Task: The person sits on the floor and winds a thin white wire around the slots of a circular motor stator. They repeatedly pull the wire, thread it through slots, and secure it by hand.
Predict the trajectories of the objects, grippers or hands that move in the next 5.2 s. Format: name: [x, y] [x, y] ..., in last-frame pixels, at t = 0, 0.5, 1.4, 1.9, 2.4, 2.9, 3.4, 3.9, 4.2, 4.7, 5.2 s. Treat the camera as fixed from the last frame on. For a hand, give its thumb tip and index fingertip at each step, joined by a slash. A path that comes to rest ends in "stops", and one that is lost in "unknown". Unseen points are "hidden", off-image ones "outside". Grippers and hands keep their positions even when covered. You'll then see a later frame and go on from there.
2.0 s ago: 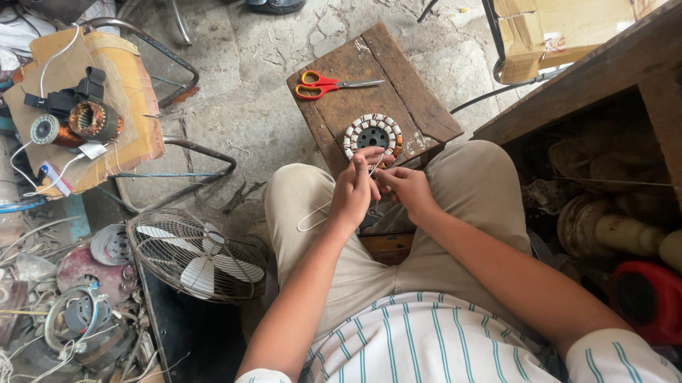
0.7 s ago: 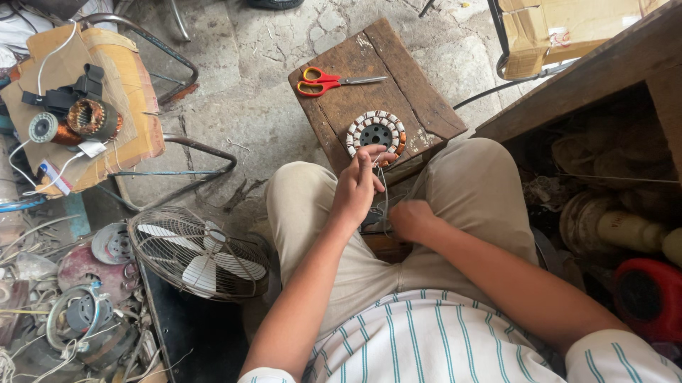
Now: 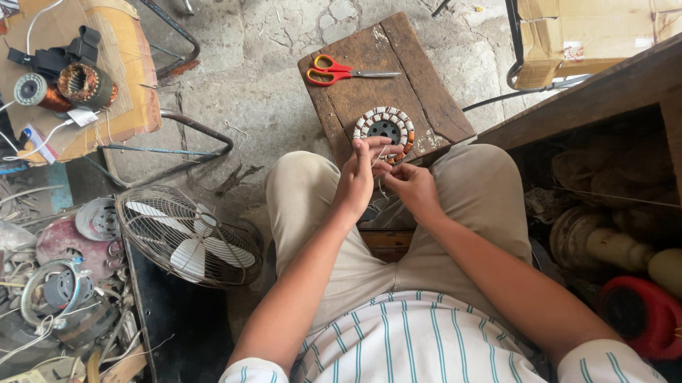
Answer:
thin white wire: [382, 170] [381, 191] [384, 175] [383, 171] [382, 172] [383, 180] [386, 177] [390, 178] [390, 176] [398, 185] [394, 191]
left hand: [357, 139]/[389, 140] [360, 143]/[388, 147] [361, 141]/[383, 143] [375, 146]/[376, 143] [371, 145]/[376, 143] [370, 174]/[387, 159] [377, 179]/[387, 156] [386, 174]/[390, 157] [388, 178]/[395, 157] [393, 173]/[396, 162] [392, 178]/[392, 150]
right hand: [385, 178]/[387, 180] [388, 218]/[394, 214] [379, 195]/[387, 195] [385, 174]/[387, 176] [370, 204]/[376, 196] [383, 199]/[390, 202] [390, 190]/[397, 191] [395, 177]/[397, 183] [392, 186]/[397, 186] [405, 171]/[407, 182] [400, 167]/[396, 176]

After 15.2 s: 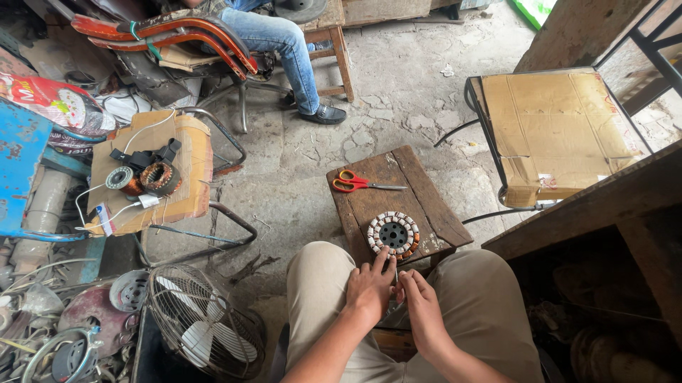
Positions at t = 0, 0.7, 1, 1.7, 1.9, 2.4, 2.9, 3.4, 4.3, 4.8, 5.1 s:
right hand: [403, 272]/[401, 290] [401, 275]/[398, 290] [401, 274]/[397, 287] [401, 272]/[398, 285] [398, 275]/[395, 288] [396, 281]/[394, 295] stops

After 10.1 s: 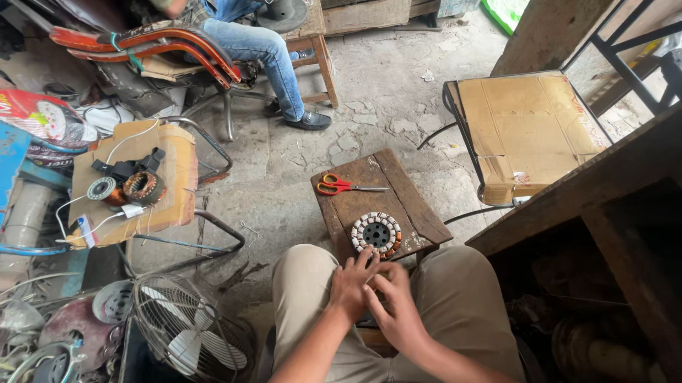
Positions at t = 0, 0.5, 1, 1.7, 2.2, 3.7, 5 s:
thin white wire: [375, 268] [372, 276] [298, 294] [335, 320] [329, 327] [312, 295] [307, 299]
left hand: [370, 287]/[376, 253] [370, 302]/[368, 299] [150, 348]/[163, 358] [157, 356]/[168, 352] [216, 355]/[217, 363] [369, 247]/[370, 268] [369, 257]/[372, 268]
right hand: [370, 291]/[374, 290] [397, 284]/[398, 301] [459, 255]/[447, 267] [529, 227]/[518, 238] [445, 240]/[435, 232] [388, 265]/[385, 258] [399, 250]/[400, 245]

